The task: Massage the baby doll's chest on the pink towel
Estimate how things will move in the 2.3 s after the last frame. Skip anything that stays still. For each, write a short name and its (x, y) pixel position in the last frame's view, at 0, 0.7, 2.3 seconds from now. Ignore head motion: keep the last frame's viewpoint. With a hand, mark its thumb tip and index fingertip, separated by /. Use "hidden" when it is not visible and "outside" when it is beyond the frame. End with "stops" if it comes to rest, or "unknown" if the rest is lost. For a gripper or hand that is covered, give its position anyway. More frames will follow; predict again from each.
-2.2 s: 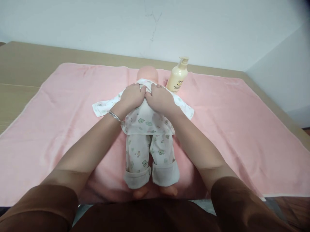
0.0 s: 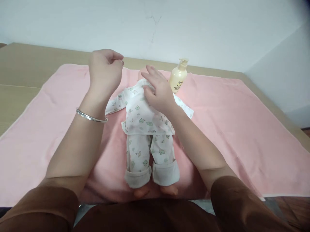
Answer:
left hand: (119, 63)/(124, 60) (105, 50)/(116, 45) (164, 46)/(171, 57)
right hand: (146, 88)/(139, 77) (143, 95)/(140, 84) (175, 61)/(179, 54)

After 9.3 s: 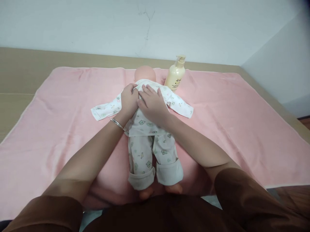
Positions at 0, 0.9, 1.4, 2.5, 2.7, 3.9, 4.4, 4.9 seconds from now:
left hand: (135, 90)/(140, 88) (143, 93)/(140, 91) (142, 92)/(140, 92) (142, 91)/(140, 91) (145, 94)/(143, 91) (143, 96)/(140, 95) (140, 89)/(140, 94) (141, 90)/(139, 92)
right hand: (139, 101)/(137, 92) (149, 92)/(148, 91) (146, 92)/(149, 94) (147, 90)/(152, 85) (148, 91)/(151, 86) (148, 90)/(152, 86) (147, 96)/(149, 88) (148, 90)/(150, 86)

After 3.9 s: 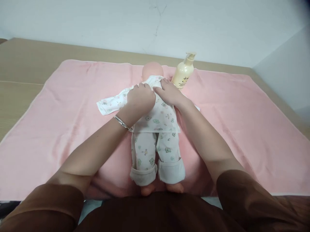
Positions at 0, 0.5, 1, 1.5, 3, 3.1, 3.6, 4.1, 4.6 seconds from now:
left hand: (150, 92)/(146, 91) (146, 85)/(146, 90) (148, 86)/(146, 88) (146, 85)/(146, 90) (147, 88)/(148, 90) (147, 88)/(148, 91) (147, 87)/(149, 89) (147, 87)/(150, 89) (143, 85)/(149, 82)
right hand: (155, 86)/(158, 82) (153, 93)/(156, 84) (155, 86)/(157, 83) (155, 90)/(155, 86) (156, 92)/(156, 94) (157, 94)/(156, 96) (156, 93)/(156, 95) (155, 86)/(153, 81) (163, 79)/(155, 78)

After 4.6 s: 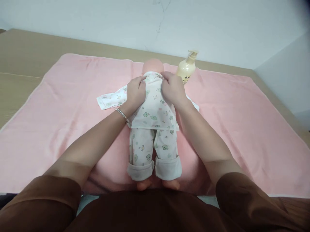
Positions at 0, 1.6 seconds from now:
left hand: (143, 82)/(149, 80) (148, 61)/(153, 54)
right hand: (163, 77)/(156, 75) (201, 57)/(206, 24)

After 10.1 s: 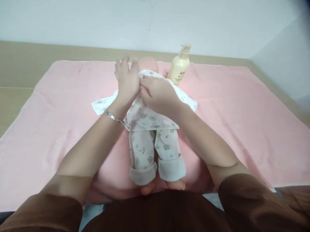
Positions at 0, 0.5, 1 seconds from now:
right hand: (143, 86)/(140, 97) (152, 82)/(154, 82) (153, 80)/(149, 81)

